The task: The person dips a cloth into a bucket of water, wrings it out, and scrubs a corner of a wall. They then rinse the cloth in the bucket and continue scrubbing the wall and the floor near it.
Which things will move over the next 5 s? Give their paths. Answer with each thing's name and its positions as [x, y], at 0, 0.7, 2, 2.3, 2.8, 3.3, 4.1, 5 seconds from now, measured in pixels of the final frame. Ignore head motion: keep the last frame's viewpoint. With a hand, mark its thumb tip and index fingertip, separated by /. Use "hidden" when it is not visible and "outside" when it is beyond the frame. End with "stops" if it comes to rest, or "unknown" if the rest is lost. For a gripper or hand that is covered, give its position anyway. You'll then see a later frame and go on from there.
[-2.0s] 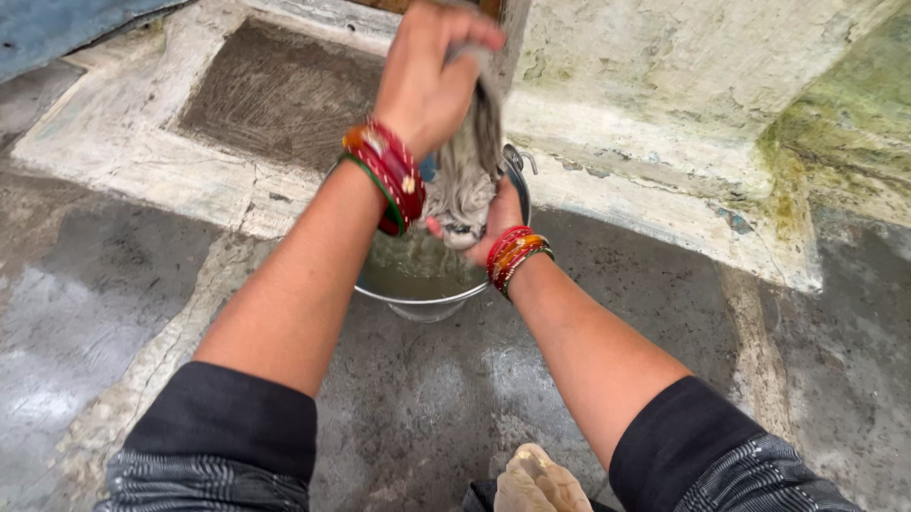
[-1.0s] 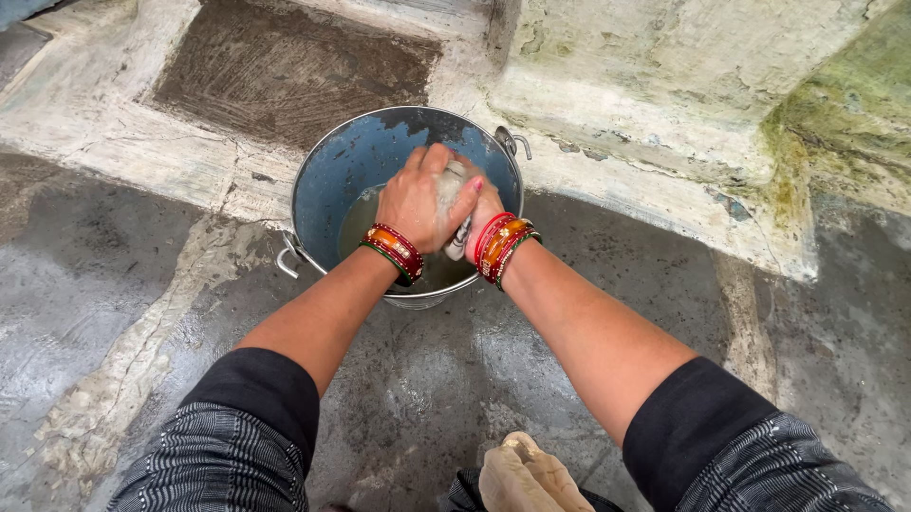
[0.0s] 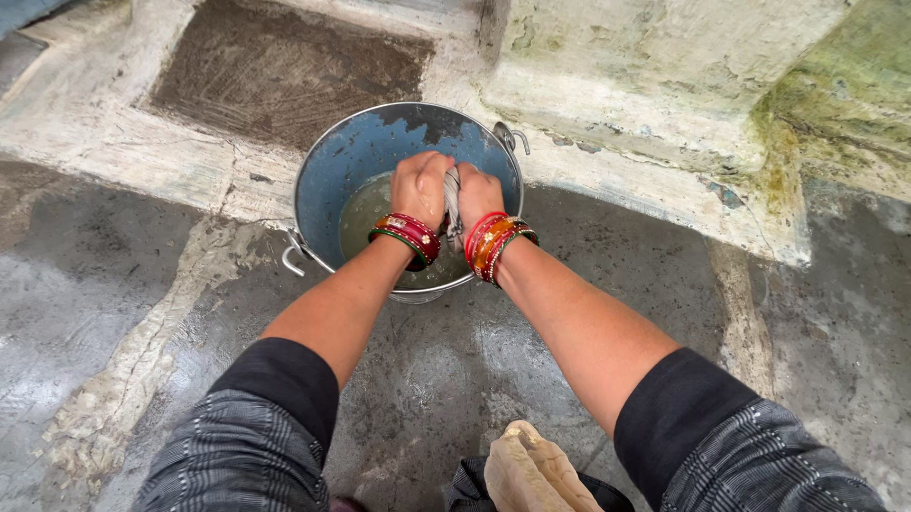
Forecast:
grey cleaning cloth: [451, 199] [473, 169] [600, 235] [621, 271] [714, 288] [683, 282] [769, 336] [700, 372]
left hand: [439, 156]/[445, 168] [450, 147]/[449, 147] [611, 210]/[636, 175] [638, 242]/[683, 204] [705, 324]/[711, 305] [648, 334]/[654, 282] [750, 347]/[779, 324] [671, 357]/[691, 364]
right hand: [463, 164]/[447, 180] [500, 127]/[460, 139] [607, 240]/[594, 232] [616, 264]/[614, 247] [739, 338]/[716, 299] [657, 291]/[656, 262] [739, 361]/[739, 330] [708, 420]/[689, 375]

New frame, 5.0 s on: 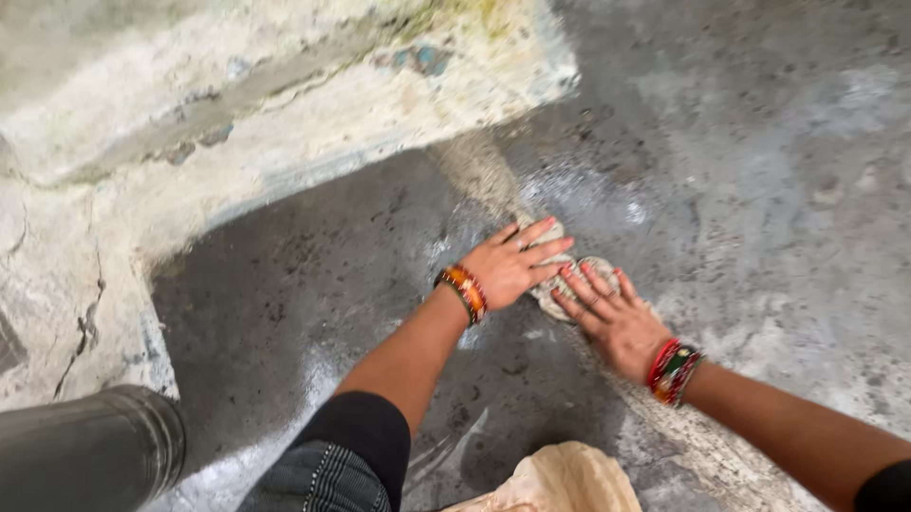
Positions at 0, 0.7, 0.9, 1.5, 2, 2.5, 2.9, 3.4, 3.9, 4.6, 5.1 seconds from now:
grey cleaning cloth: [565, 273] [518, 213] [505, 278] [384, 468] [402, 466] [639, 212] [627, 249] outside [482, 452] [296, 356] [255, 495]
left hand: [525, 275]/[554, 264] [490, 243]/[503, 215] [481, 319]/[490, 286] outside/[357, 487] outside/[367, 503] [612, 233]/[611, 211] [600, 286]/[608, 278] outside [480, 504]/[481, 489] [287, 361]/[280, 345] outside/[238, 492]
right hand: [591, 333]/[552, 288] [541, 239]/[512, 202] [535, 302]/[496, 273] [454, 456]/[375, 477] [438, 479]/[378, 511] [717, 253]/[643, 223] [676, 273]/[634, 244] outside [514, 480]/[481, 459] [336, 395]/[303, 358] [339, 510]/[273, 501]

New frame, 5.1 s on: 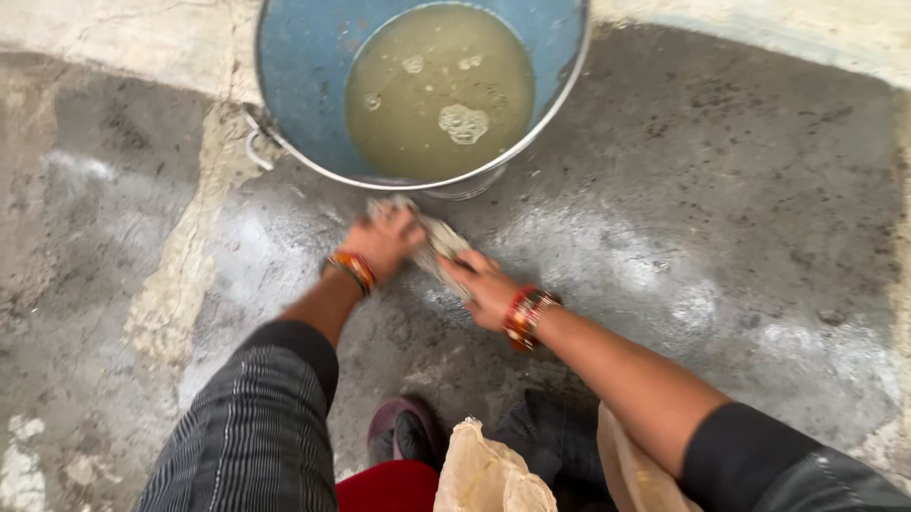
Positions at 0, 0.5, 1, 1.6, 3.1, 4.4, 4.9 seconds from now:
grey cleaning cloth: [431, 245] [448, 271] [626, 245] [479, 166] outside outside outside
metal bucket with blue inside: [424, 82] [424, 82] [424, 82] [424, 82] [424, 82] outside outside
left hand: [400, 250]/[418, 234] [388, 296]/[409, 256] [593, 262]/[595, 250] [429, 176]/[429, 153] outside [813, 39]/[808, 47] outside
right hand: [477, 304]/[442, 259] [489, 315]/[464, 286] [635, 298]/[632, 270] [496, 245]/[483, 215] [402, 11]/outside outside/[902, 43] outside

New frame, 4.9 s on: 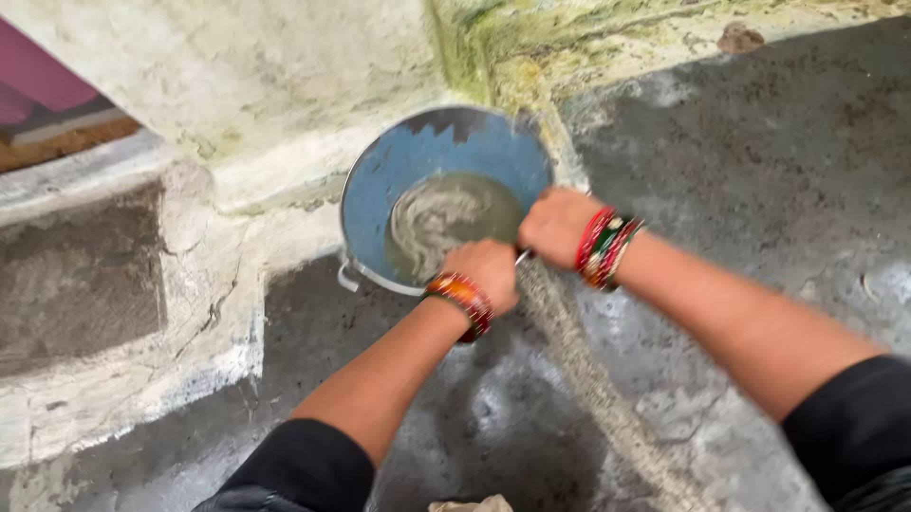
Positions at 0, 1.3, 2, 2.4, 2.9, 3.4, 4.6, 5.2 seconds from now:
grey cleaning cloth: [434, 220] [434, 220] [434, 220] [434, 220] [434, 220] [434, 220] [434, 220] [412, 246]
metal bucket with blue inside: [447, 202] [432, 215] [464, 243] [442, 233] [384, 225] [387, 234] [397, 231] [397, 231]
left hand: [500, 287]/[499, 278] [503, 291]/[487, 280] [540, 320]/[531, 308] [513, 308]/[512, 290] [434, 315]/[433, 305] [429, 327]/[425, 324] [462, 299]/[441, 298] [413, 261]/[399, 239]
right hand: [540, 244]/[547, 246] [507, 262]/[499, 259] [559, 296]/[551, 295] [537, 290]/[536, 281] [472, 291]/[466, 279] [469, 305]/[463, 291] [480, 302]/[449, 291] [461, 245]/[416, 220]

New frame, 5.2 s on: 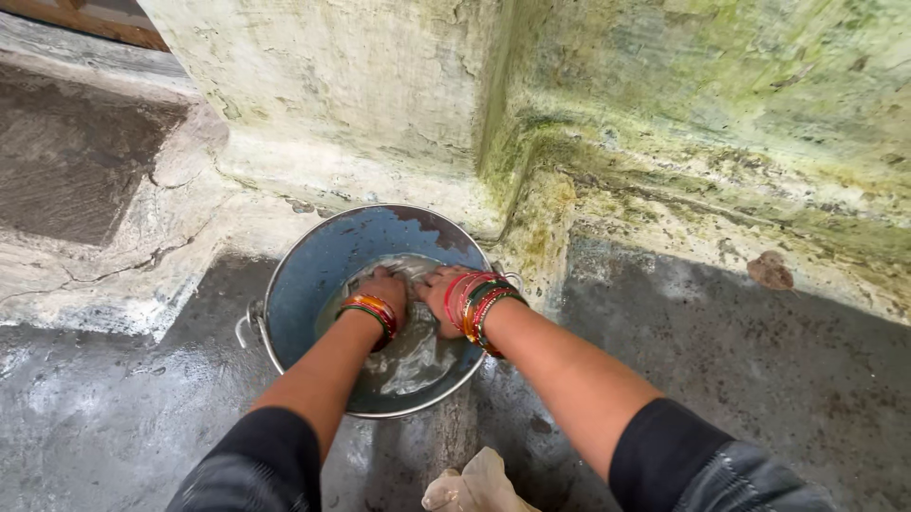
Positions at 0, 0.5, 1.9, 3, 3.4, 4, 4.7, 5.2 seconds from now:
grey cleaning cloth: [411, 292] [407, 296] [408, 288] [371, 194] [409, 254] [419, 288] [426, 312] [403, 241]
left hand: [397, 316]/[398, 286] [408, 301]/[400, 290] [403, 321]/[411, 297] [321, 99]/[338, 103] [396, 236]/[408, 220] [404, 311]/[407, 299] [395, 319]/[400, 301] [404, 188]/[396, 181]
right hand: [444, 334]/[418, 284] [427, 335]/[423, 285] [440, 300]/[426, 283] [417, 230]/[421, 232] [434, 231]/[427, 217] [421, 280]/[413, 261] [406, 267]/[408, 244] [433, 208]/[409, 219]

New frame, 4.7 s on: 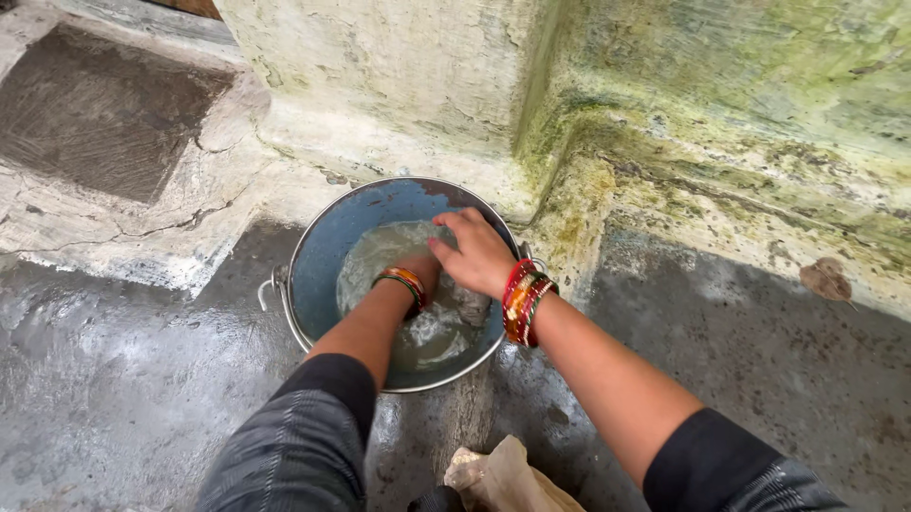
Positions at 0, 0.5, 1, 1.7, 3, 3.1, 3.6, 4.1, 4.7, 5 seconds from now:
grey cleaning cloth: [453, 292] [432, 210] [466, 121] [459, 222] [457, 249] [456, 250] [451, 200] [631, 137] [574, 216] [553, 213]
left hand: [421, 297]/[427, 279] [437, 159]/[429, 151] outside [475, 196]/[464, 170] [474, 205]/[462, 211] [474, 203]/[462, 209] [454, 167]/[463, 158] [596, 114]/[619, 83] [558, 273]/[566, 248] [559, 281]/[557, 241]
right hand: [435, 244]/[439, 221] [467, 184]/[441, 195] [470, 199]/[463, 225] [492, 173]/[442, 190] [452, 210]/[444, 234] [456, 211]/[445, 234] [471, 175]/[448, 193] [680, 176]/[659, 168] [598, 245]/[579, 216] [582, 258]/[560, 221]

